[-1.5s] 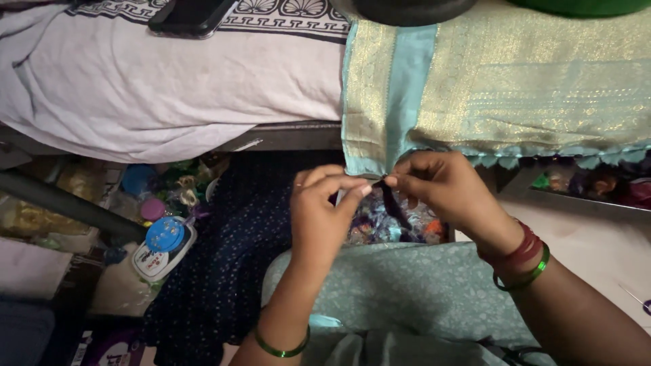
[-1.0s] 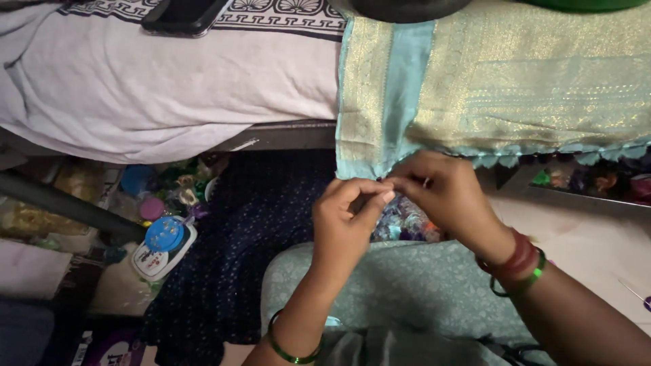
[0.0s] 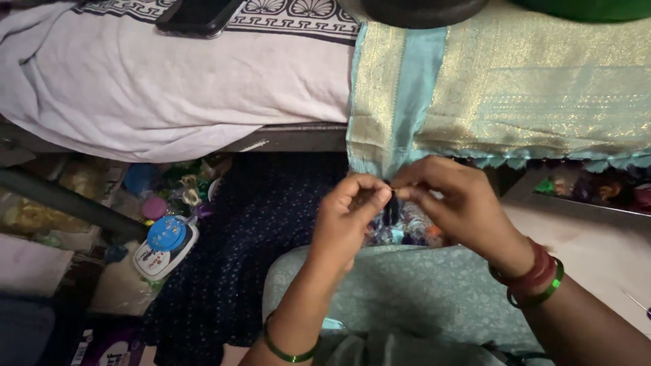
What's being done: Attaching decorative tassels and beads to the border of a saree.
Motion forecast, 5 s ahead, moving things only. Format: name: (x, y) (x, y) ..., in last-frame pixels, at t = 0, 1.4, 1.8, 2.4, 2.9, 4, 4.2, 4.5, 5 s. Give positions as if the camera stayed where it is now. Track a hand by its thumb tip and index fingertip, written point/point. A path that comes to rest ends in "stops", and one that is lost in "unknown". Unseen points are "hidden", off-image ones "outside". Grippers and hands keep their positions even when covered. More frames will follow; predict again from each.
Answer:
light blue and gold saree: (496, 89) (496, 91) (493, 92) (492, 93) (486, 96) (495, 93) (489, 100) (498, 124) (511, 136)
dark purple tassel thread bundle: (392, 207) (380, 206) (387, 211) (387, 203) (377, 205) (388, 200) (386, 202) (386, 201) (381, 205)
large black-handled scissors: hidden hidden hidden hidden hidden hidden hidden (529, 365) (511, 316)
left hand: (386, 193)/(385, 190) (371, 181)/(367, 183) (372, 185)/(370, 188) (387, 186)/(385, 186) (393, 191)/(383, 184) (379, 214)/(377, 210) (383, 212)/(385, 206) (370, 199)/(369, 194) (383, 199)/(376, 196)
right hand: (408, 190)/(402, 177) (419, 190)/(402, 177) (422, 198)/(408, 186) (410, 183)/(400, 149) (402, 189)/(393, 178) (400, 215)/(400, 211) (403, 231)/(394, 220) (518, 319)/(501, 303) outside

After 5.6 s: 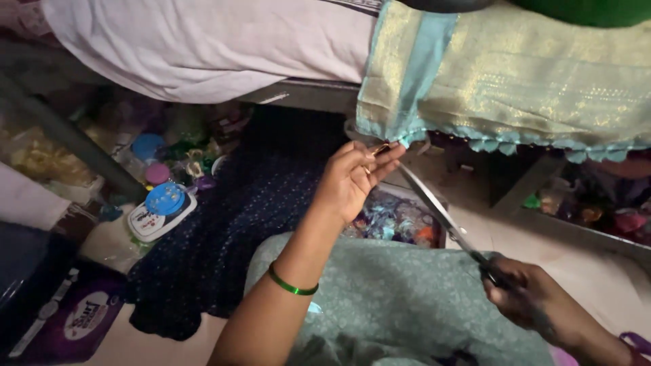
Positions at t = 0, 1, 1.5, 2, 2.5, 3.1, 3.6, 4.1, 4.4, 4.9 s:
light blue and gold saree: (503, 76) (510, 81) (504, 84) (508, 83) (508, 83) (510, 72) (492, 73) (498, 79) (493, 85) (484, 88)
dark purple tassel thread bundle: (380, 155) (372, 178) (376, 166) (372, 199) (439, 233) (484, 217) (440, 202) (389, 184) stops
large black-handled scissors: (466, 242) (490, 212) (453, 177) (505, 296) (446, 304) stops
left hand: (367, 155)/(365, 159) (386, 146)/(392, 150) (382, 153)/(389, 157) (373, 192)/(380, 195) (442, 202)/(455, 209) (384, 135)/(383, 125) (380, 142)/(375, 133) (376, 147)/(378, 145) (381, 156)/(380, 151) (379, 163)/(378, 155)
right hand: (484, 292)/(500, 296) (493, 257)/(521, 245) (457, 224)/(484, 200) (520, 307)/(528, 311) (428, 282)/(420, 260) (493, 227)/(489, 221) (421, 189)/(417, 183) (395, 174)/(388, 172) (394, 173)/(388, 163) (404, 181)/(403, 166)

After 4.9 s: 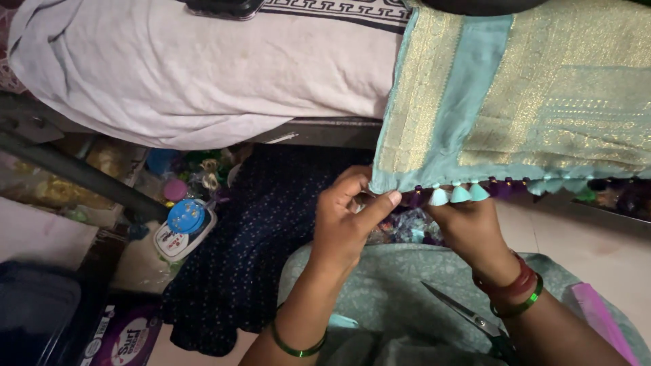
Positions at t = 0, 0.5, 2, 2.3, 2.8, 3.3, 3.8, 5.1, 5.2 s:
light blue and gold saree: (534, 97) (549, 98) (594, 105) (568, 95) (567, 98) (574, 92) (560, 76) (547, 104) (546, 99)
dark purple tassel thread bundle: (406, 217) (402, 224) (386, 199) (389, 203) (392, 209) (397, 212) (405, 177) (386, 191) (387, 193)
left hand: (396, 198)/(394, 188) (393, 183)/(405, 188) (386, 177)/(395, 178) (391, 174)/(395, 187) (391, 178)/(402, 176) (392, 180)/(407, 174) (387, 167)/(402, 168) (380, 189)/(384, 185) (385, 192)/(394, 188)
right hand: (428, 202)/(426, 185) (405, 201)/(411, 172) unknown

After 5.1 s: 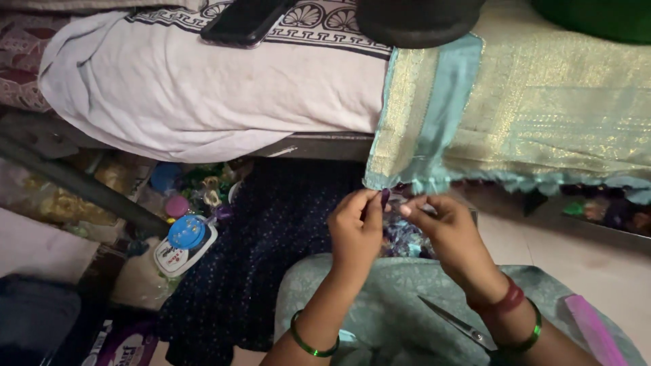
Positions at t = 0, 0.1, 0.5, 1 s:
dark purple tassel thread bundle: (386, 197) (387, 200) (393, 212) (397, 219)
left hand: (380, 195)/(383, 191) (384, 199)/(393, 196) (385, 197)/(388, 184) (392, 202)/(387, 191)
right hand: (404, 204)/(398, 200) (408, 198)/(398, 201) (405, 200)/(395, 205) (399, 188)/(394, 196)

